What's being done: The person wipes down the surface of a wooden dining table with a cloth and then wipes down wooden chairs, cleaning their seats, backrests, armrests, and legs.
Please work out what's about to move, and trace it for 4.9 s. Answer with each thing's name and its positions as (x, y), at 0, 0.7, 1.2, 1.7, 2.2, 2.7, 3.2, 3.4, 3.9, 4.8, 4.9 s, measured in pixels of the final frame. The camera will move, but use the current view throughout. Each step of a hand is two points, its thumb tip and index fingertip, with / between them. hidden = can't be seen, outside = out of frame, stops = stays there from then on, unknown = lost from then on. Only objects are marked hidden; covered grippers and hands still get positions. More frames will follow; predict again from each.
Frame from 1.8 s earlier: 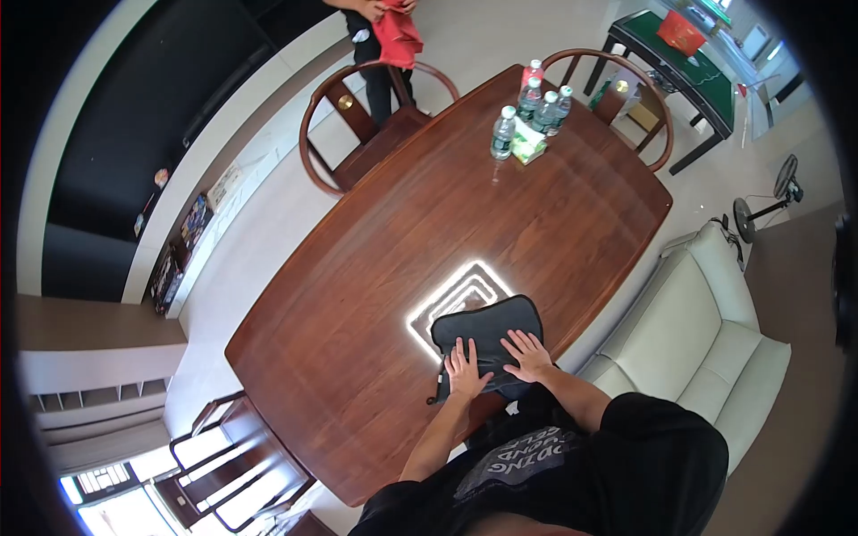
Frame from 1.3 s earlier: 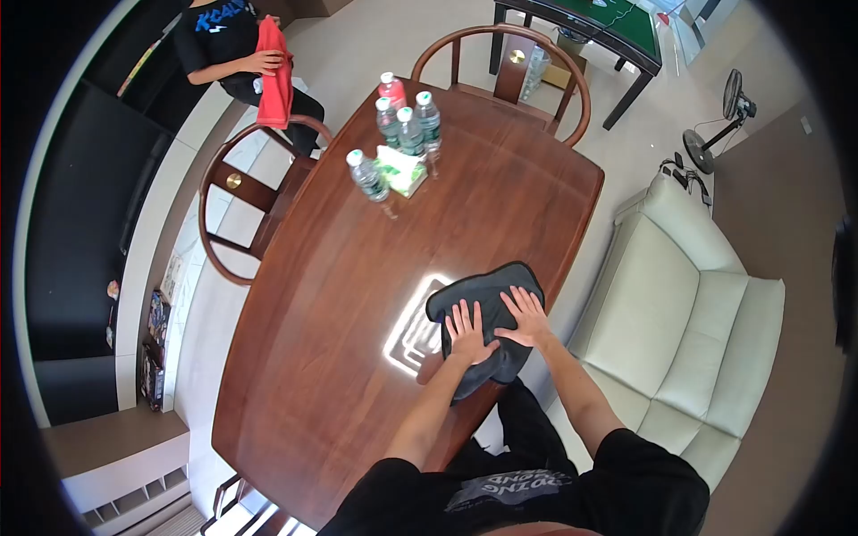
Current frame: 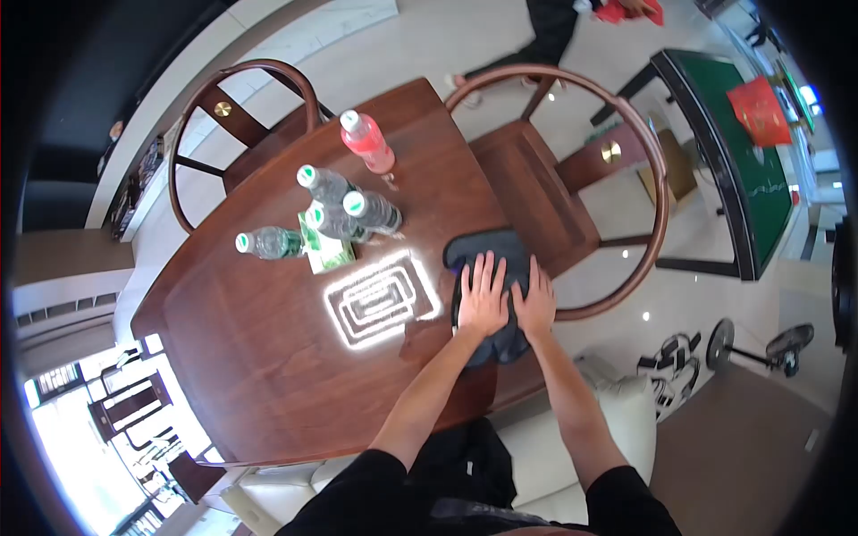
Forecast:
dark gray cleaning cloth: (491, 288) (488, 254) (450, 152) (415, 116) (424, 108) (444, 152) (482, 248) (498, 314) (474, 386) (285, 409) (280, 406)
left hand: (506, 296)/(501, 260) (505, 250)/(494, 223) (456, 135)/(432, 127) (423, 93)/(400, 93) (416, 86)/(395, 81) (453, 132)/(430, 120) (497, 242)/(474, 223) (501, 321)/(480, 300) (478, 405)/(453, 386) (281, 411)/(261, 402) (275, 406)/(261, 397)
right hand: (515, 286)/(536, 258) (508, 247)/(518, 221) (460, 134)/(443, 110) (423, 93)/(406, 81) (422, 87)/(411, 74) (453, 133)/(448, 115) (500, 236)/(493, 211) (504, 313)/(496, 285) (488, 397)/(476, 374) (287, 410)/(269, 388) (281, 407)/(263, 386)

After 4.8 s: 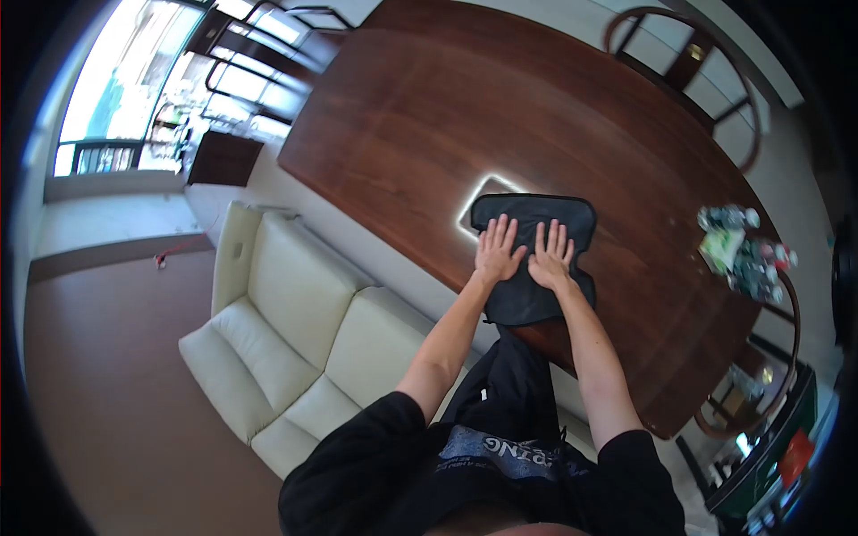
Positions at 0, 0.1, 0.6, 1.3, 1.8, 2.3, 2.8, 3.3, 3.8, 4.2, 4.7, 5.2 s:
dark gray cleaning cloth: (531, 255) (526, 245) (510, 206) (307, 161) (307, 138) (317, 105) (320, 94) (308, 75) (206, 75) (204, 93) (241, 107) (246, 106)
left hand: (525, 250)/(512, 219) (523, 239)/(506, 212) (504, 204)/(500, 173) (301, 165)/(290, 155) (300, 131)/(307, 125) (283, 127)/(293, 126) (251, 113)/(257, 116) (272, 74)/(280, 72) (203, 66)/(203, 68) (196, 98)/(195, 102) (240, 102)/(233, 111) (240, 122)/(238, 119)
right hand: (532, 257)/(542, 224) (527, 248)/(536, 214) (512, 219)/(525, 189) (312, 169)/(306, 153) (305, 137)/(309, 121) (317, 99)/(330, 90) (321, 87)/(335, 78) (304, 76)/(313, 72) (211, 64)/(217, 63) (213, 80)/(212, 77) (246, 118)/(252, 107) (236, 120)/(239, 117)

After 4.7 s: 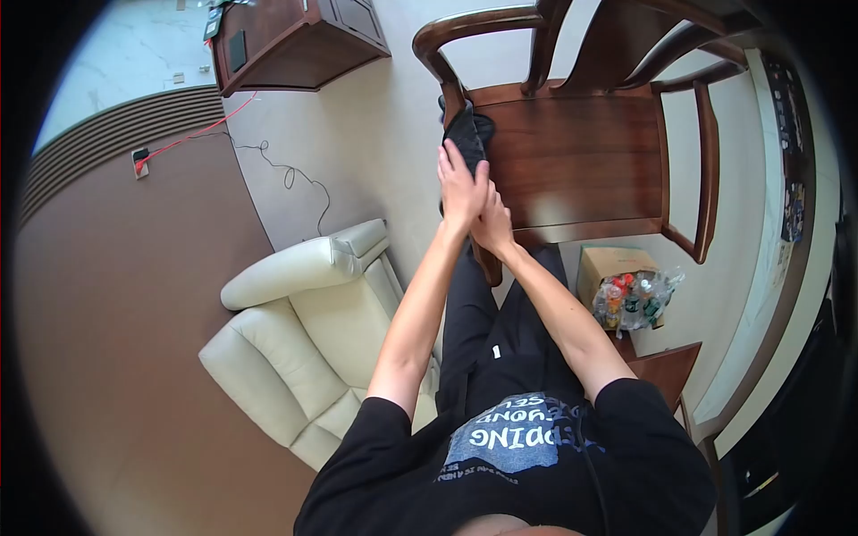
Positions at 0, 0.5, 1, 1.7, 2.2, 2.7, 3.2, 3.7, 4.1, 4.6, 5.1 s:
dark gray cleaning cloth: (468, 150) (484, 181) (473, 185) (496, 274) (475, 170) (491, 204) (493, 269) (490, 258) (514, 262) (472, 169) (448, 91)
left hand: (484, 162)/(447, 140) (447, 205)/(444, 174) (452, 179)/(488, 172) (488, 274)/(505, 272) (437, 117)/(469, 106) (451, 191)/(491, 173) (499, 288)/(503, 264) (511, 275)/(500, 255) (467, 253)/(501, 253) (452, 174)/(450, 143) (431, 67)/(422, 40)
right hand: (464, 207)/(487, 177) (453, 231)/(460, 215) (453, 193)/(495, 188) (475, 295)/(500, 289) (438, 140)/(462, 116) (458, 188)/(497, 188) (513, 272)/(500, 262) (506, 261)/(503, 248) (480, 269)/(508, 260) (463, 155)/(471, 139) (494, 115)/(531, 115)

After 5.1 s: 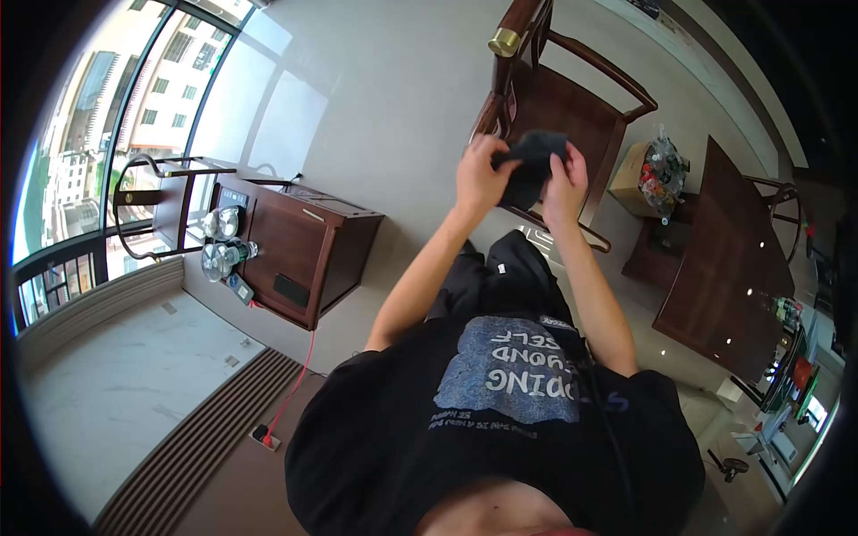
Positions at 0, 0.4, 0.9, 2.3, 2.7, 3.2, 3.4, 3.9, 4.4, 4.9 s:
dark gray cleaning cloth: (530, 163) (487, 121) (486, 111) (493, 88) (508, 19) outside outside outside outside outside
left hand: (516, 159)/(500, 151) (471, 105)/(474, 111) (469, 104)/(479, 126) (426, 79)/(450, 77) (501, 21)/(507, 40) outside/(545, 9) outside outside/(551, 17) outside outside
right hand: (553, 155)/(561, 142) (474, 109)/(505, 115) (479, 108)/(507, 119) (502, 116)/(506, 108) (524, 11)/(556, 20) outside outside outside outside outside

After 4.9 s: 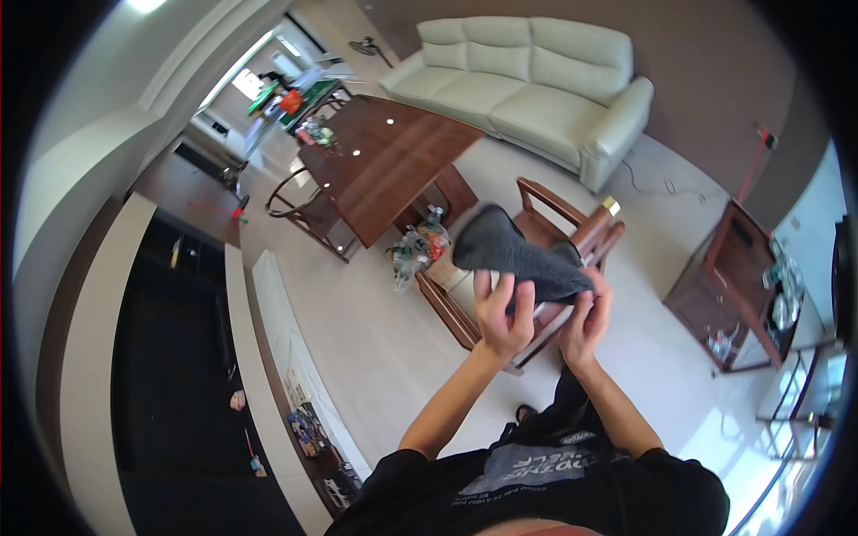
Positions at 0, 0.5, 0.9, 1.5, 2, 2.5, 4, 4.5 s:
dark gray cleaning cloth: (516, 260) (570, 258) (609, 199) (503, 291) (561, 273) (504, 311) (503, 351) (503, 352)
left hand: (532, 287)/(524, 261) (575, 233)/(569, 249) (582, 202)/(570, 229) (496, 301)/(469, 299) (496, 350)/(497, 340) (543, 352)/(508, 347) (515, 318)/(519, 326) (495, 342)/(502, 354)
right hand: (579, 293)/(578, 281) (568, 264)/(592, 257) (596, 198)/(594, 179) (512, 289)/(515, 298) (588, 242)/(565, 244) (517, 316)/(491, 321) (525, 340)/(528, 336) (498, 360)/(506, 365)

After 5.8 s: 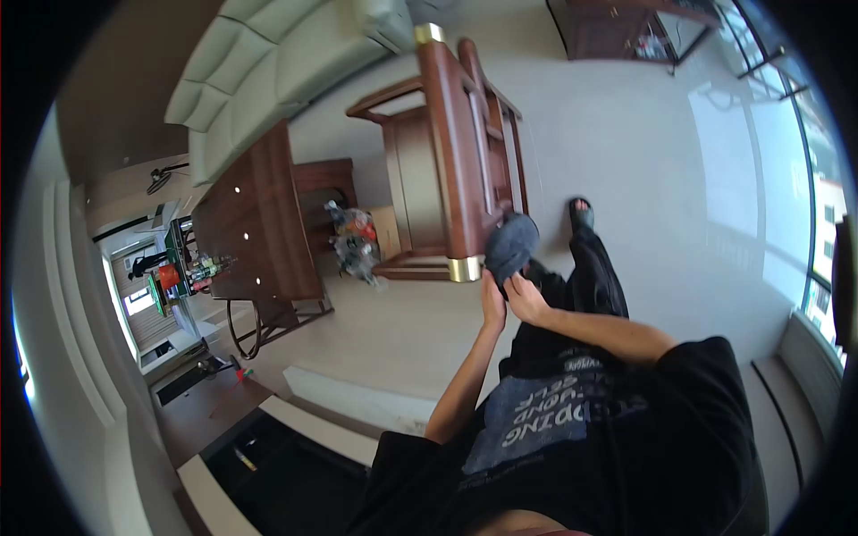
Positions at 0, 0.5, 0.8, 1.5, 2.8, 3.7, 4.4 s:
dark gray cleaning cloth: (511, 249) (523, 152) (487, 92) (457, 58) (498, 137) (491, 136) (496, 188)
left hand: (484, 270)/(497, 262) (482, 283)/(485, 263) (410, 258)/(408, 227) (412, 247)/(410, 235) (426, 237)/(432, 228) (449, 228)/(427, 200) (447, 244)/(409, 234)
right hand: (502, 288)/(505, 284) (506, 180)/(484, 186) (494, 117)/(468, 136) (436, 65)/(432, 74) (489, 134)/(472, 153) (482, 144)/(479, 136) (495, 167)/(491, 181)

